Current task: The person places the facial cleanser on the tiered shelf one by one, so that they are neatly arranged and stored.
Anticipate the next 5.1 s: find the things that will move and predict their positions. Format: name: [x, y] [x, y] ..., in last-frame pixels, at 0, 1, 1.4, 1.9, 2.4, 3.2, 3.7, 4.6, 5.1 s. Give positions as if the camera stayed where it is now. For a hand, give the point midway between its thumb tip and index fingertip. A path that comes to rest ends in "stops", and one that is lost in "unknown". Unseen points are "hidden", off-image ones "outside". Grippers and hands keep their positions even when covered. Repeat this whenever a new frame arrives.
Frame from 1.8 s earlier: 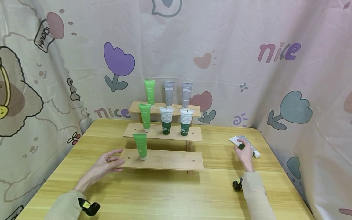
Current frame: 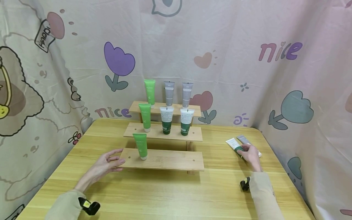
white and dark green cleanser tube: [237, 147] [235, 144] [233, 142] [231, 139] [227, 137] [219, 135] [210, 137] [192, 141] [183, 143]
right hand: [238, 150] [235, 146] [234, 144] [230, 141] [225, 139] [216, 138] [207, 139] [190, 142] [179, 144]

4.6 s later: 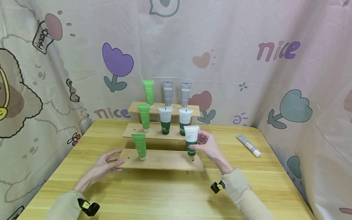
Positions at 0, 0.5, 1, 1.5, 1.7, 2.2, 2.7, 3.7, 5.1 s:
white and dark green cleanser tube: [191, 141] [182, 143] [173, 145] [168, 147] [167, 148] [164, 148] stops
right hand: [188, 142] [178, 144] [169, 146] [164, 148] [162, 148] [160, 149] [159, 149] [162, 150] [236, 142]

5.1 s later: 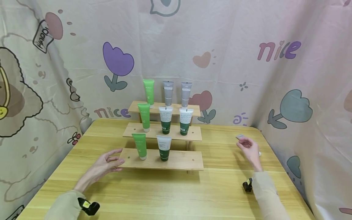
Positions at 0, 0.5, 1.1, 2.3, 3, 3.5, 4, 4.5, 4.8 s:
gray cleanser tube with white cap: [247, 144] [248, 145] [248, 145] [242, 149] [241, 149] [241, 148] [240, 145] [239, 142] [238, 140]
right hand: [237, 142] [245, 146] [248, 147] [243, 149] [243, 149] [243, 148] [242, 147] [239, 144] [237, 141]

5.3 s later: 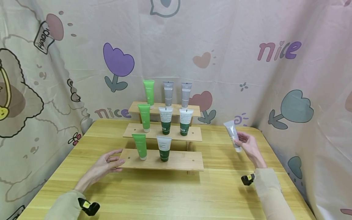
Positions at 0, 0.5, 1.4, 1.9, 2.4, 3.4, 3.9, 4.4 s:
gray cleanser tube with white cap: [233, 136] [229, 132] [217, 132] [211, 133] [204, 135] [191, 141] [187, 144] [185, 146]
right hand: [233, 137] [228, 134] [216, 134] [209, 135] [202, 138] [188, 144] [184, 147] [182, 149]

